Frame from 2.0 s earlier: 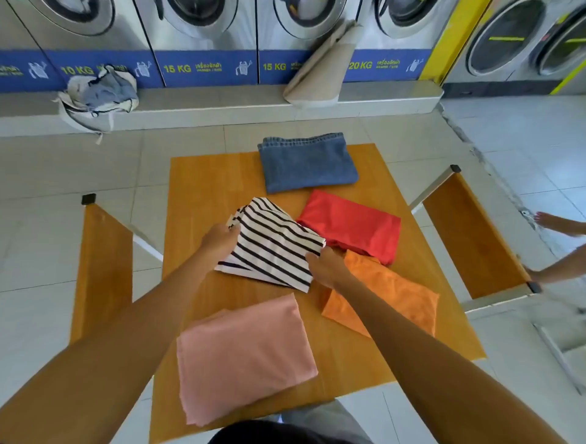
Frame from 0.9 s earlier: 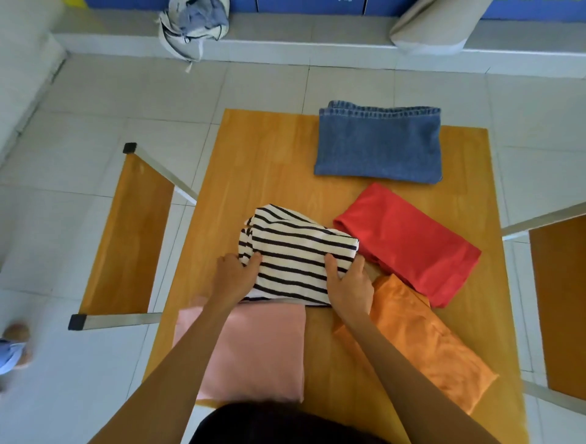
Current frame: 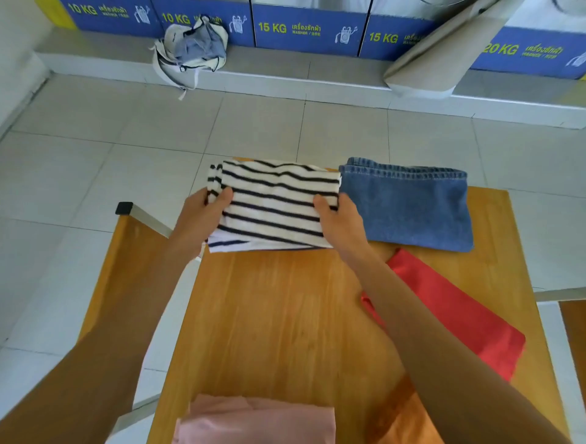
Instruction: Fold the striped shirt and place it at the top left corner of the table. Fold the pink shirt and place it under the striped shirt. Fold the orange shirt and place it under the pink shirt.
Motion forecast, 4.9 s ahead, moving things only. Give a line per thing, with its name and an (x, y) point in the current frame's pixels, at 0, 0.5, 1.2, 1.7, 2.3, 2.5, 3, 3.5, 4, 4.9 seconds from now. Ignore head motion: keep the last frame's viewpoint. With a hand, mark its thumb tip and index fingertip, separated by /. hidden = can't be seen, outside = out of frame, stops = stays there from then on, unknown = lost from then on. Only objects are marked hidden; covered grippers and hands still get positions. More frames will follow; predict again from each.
black and white striped shirt: (275, 205) (285, 190) stops
pink shirt: (256, 425) (256, 425) outside (279, 397) (277, 266) (279, 264) (269, 264) stops
orange shirt: (405, 421) (405, 421) (405, 421) (405, 421) (405, 421) (405, 421) (405, 421) outside outside (256, 362)
left hand: (231, 188)/(232, 190) (246, 203)/(239, 190) (217, 439)/(193, 415) (240, 379)/(228, 366) (243, 265)/(228, 232) (245, 267)/(232, 235) (270, 301)/(267, 279) outside/(392, 418) (380, 427)/(350, 405) (199, 340)/(185, 322)
right hand: (319, 195)/(321, 195) (327, 208)/(330, 206) (319, 439)/(332, 433) (328, 364)/(336, 370) (321, 267)/(326, 259) (319, 264)/(327, 253) (360, 319)/(362, 311) outside (416, 421)/(483, 421) (310, 335)/(318, 329)

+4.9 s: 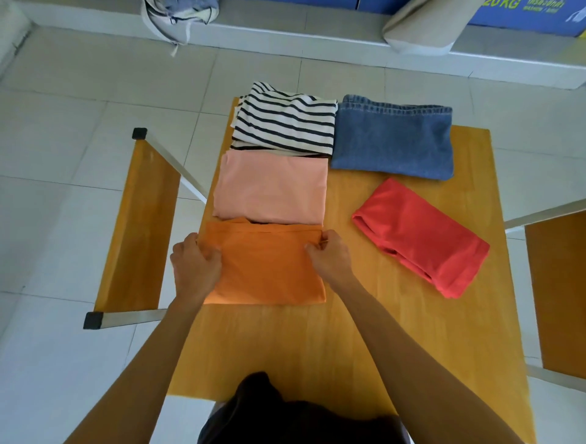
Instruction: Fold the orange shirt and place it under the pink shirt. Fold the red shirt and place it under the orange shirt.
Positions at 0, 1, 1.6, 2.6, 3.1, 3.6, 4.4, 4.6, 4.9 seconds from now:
red shirt: (421, 237) (425, 235) (396, 288) (392, 329) (291, 346) (257, 343) (252, 335) stops
left hand: (214, 247)/(200, 234) (306, 259)/(302, 233) (353, 275)/(337, 254) (360, 324)/(359, 321) (245, 356)/(240, 325) (210, 330)/(201, 317) (195, 328)/(181, 313) (219, 331)/(210, 305) (247, 344)/(240, 312)
right hand: (308, 243)/(315, 241) (372, 248)/(384, 226) (378, 308)/(380, 303) (426, 323)/(427, 320) (345, 335)/(339, 327) (298, 342)/(304, 325) (294, 331)/(309, 322) (298, 325)/(315, 303) (258, 346)/(271, 311)

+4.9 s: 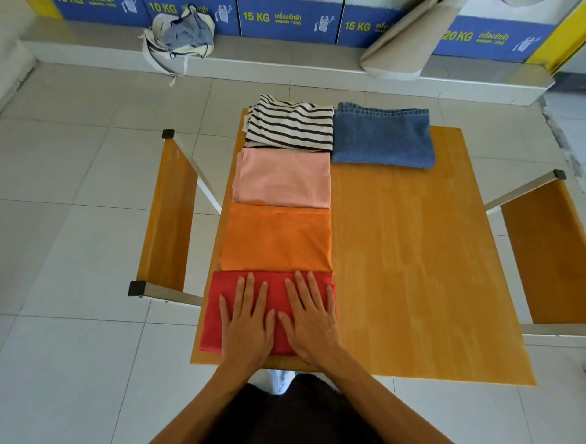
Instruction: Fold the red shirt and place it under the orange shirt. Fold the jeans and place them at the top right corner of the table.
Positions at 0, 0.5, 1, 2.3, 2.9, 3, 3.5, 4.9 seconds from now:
blue denim jeans: (383, 136) (383, 136) (383, 136) (383, 136) (385, 134) (385, 134) (390, 157) (377, 131)
left hand: (271, 313)/(261, 287) (271, 312)/(261, 285) (272, 313)/(261, 287) (328, 218)/(322, 203) (347, 150)/(341, 145) (347, 150)/(344, 154) (360, 157)/(349, 172) (363, 155)/(355, 132)
right hand: (281, 313)/(290, 283) (281, 310)/(291, 280) (281, 310)/(289, 278) (378, 222)/(371, 221) (413, 155)/(432, 154) (416, 150)/(429, 158) (428, 164)/(431, 181) (411, 136)/(410, 155)

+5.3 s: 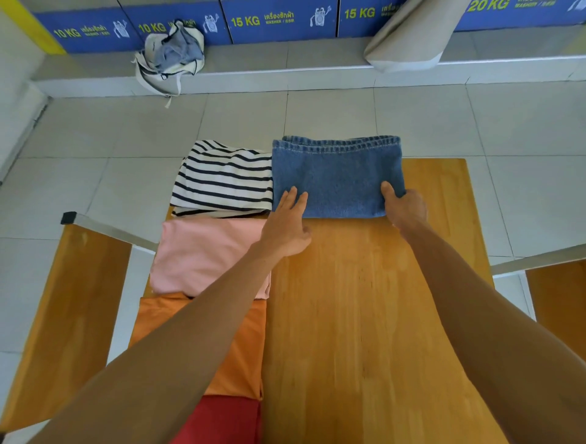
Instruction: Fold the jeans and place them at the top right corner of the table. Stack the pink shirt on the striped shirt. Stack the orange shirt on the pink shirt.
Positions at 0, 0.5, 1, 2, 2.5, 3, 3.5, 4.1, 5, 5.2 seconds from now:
pink shirt: (209, 256) (209, 256) (215, 259) (199, 145) (205, 172) (192, 185) stops
orange shirt: (224, 352) (224, 352) (224, 352) (224, 352) (224, 352) (224, 352) (224, 352) (224, 352) (224, 352) (208, 343)
left hand: (305, 226)/(301, 191) (247, 244)/(236, 218) (172, 257)/(154, 254) (168, 136)/(172, 146) (173, 162)/(179, 176) (177, 153)/(181, 145) (207, 156)/(214, 145) (208, 164)/(210, 150) (156, 277)/(156, 261) (145, 321)/(143, 310)
right hand: (384, 183)/(388, 200) (370, 224)/(375, 238) (255, 245)/(267, 265) (258, 146)/(259, 157) (270, 168)/(267, 173) (235, 147)/(239, 137) (241, 156)/(257, 142) (240, 166)/(260, 150) (227, 269)/(251, 251) (234, 314)/(262, 292)

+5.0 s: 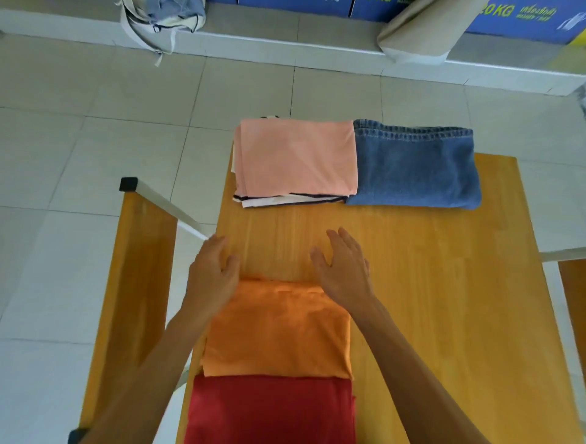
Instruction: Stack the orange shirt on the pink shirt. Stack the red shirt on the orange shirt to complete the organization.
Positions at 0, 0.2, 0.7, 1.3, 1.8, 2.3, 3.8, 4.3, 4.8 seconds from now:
orange shirt: (279, 330) (280, 327) (284, 323) (304, 128) (298, 135) (304, 160) stops
red shirt: (271, 414) (271, 414) (271, 414) (271, 414) hidden hidden (276, 423) (277, 426) (308, 426)
left hand: (236, 256)/(229, 239) (227, 303)/(215, 292) (244, 299)/(229, 304) (242, 89)/(247, 117) (240, 114)/(242, 136) (283, 117)/(288, 112) (219, 388)/(199, 370) (227, 422)/(213, 421) (263, 418)/(258, 411)
right hand: (316, 251)/(331, 233) (327, 297)/(346, 275) (328, 311)/(329, 320) (361, 114)/(355, 120) (359, 136)/(354, 142) (304, 117)/(300, 106) (347, 335)/(348, 324) (334, 417)/(345, 405) (367, 405)/(368, 393)

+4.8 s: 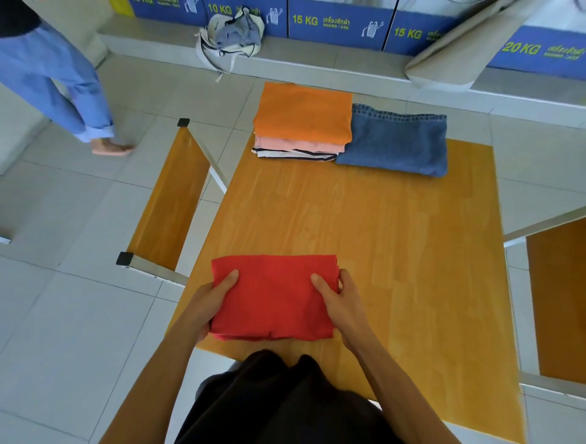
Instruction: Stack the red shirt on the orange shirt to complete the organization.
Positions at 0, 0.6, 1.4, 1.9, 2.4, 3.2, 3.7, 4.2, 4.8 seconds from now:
red shirt: (275, 297) (300, 157) (303, 100) (302, 106) stops
left hand: (242, 268)/(241, 280) (258, 116)/(262, 135) (264, 76)/(263, 97) (262, 91)/(256, 94) (291, 97)/(291, 87) (290, 97)/(289, 86) stops
right hand: (316, 271)/(321, 272) (350, 136)/(351, 147) (350, 88)/(349, 101) (348, 96)/(349, 108) (302, 105)/(308, 91) (344, 99)/(358, 91) (331, 101)/(343, 93) (305, 99)/(313, 88) (305, 102)/(314, 90)

